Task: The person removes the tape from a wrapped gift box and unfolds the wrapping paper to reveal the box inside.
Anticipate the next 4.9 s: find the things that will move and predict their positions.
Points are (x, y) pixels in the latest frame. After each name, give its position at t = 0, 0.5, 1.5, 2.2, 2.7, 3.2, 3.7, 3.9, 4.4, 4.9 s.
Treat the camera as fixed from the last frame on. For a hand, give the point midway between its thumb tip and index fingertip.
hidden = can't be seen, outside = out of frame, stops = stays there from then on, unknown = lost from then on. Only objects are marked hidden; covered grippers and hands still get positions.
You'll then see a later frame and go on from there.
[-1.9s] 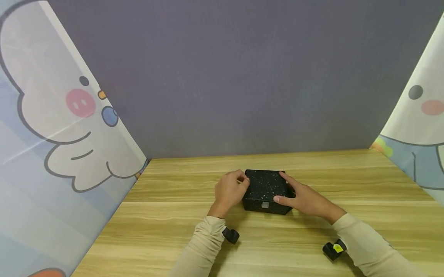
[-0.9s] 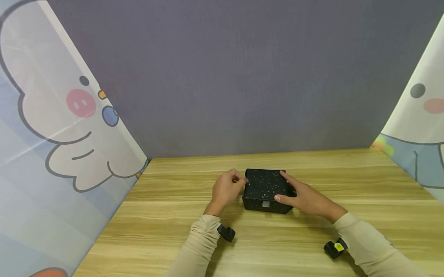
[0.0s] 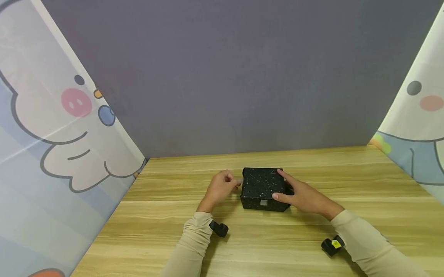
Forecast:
small piece of clear tape: (240, 182) (230, 186) hidden hidden hidden hidden hidden hidden hidden hidden
left hand: (235, 185) (229, 188) (218, 192) (240, 184) (245, 183) (244, 184) (245, 187) (246, 187) (246, 185) (247, 184)

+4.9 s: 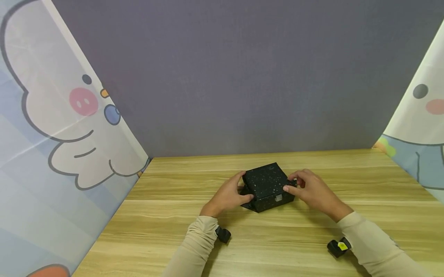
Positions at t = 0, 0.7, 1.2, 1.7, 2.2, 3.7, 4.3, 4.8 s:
left hand: (250, 185) (247, 186) (250, 191) (250, 193) (250, 190) (252, 189) (259, 188) (259, 188)
right hand: (288, 187) (292, 183) (292, 177) (290, 180) (288, 183) (291, 189) stops

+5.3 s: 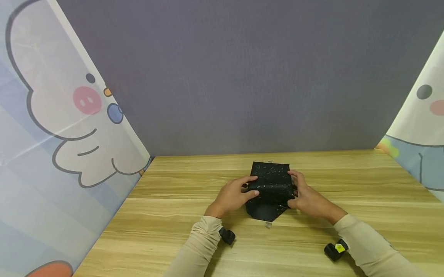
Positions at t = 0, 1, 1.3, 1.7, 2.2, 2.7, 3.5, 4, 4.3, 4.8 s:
black speckled wrapping paper: (270, 189) (268, 188) (266, 186) (263, 186) (257, 186) (254, 186) (251, 188) stops
left hand: (259, 186) (249, 184) (242, 174) (235, 172) (215, 169) (209, 181) (225, 196) (241, 200) (244, 195) (250, 193)

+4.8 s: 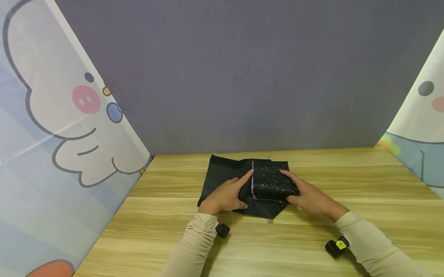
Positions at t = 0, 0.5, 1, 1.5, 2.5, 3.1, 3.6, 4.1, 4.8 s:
black speckled wrapping paper: (250, 188) (250, 187) (250, 187) (256, 187) (270, 187) stops
right hand: (286, 185) (285, 185) (293, 179) (306, 178) (325, 166) (340, 160) (341, 167) (339, 177) (331, 186)

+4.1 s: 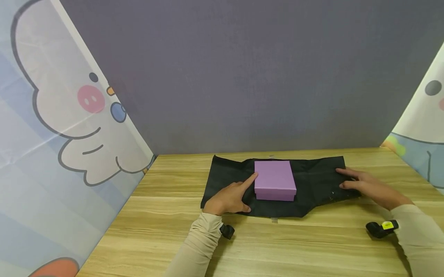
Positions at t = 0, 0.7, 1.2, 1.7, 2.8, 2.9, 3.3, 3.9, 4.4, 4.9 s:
right hand: (344, 178) (335, 187) (334, 186) (331, 194) (320, 200) (320, 200) (323, 204) stops

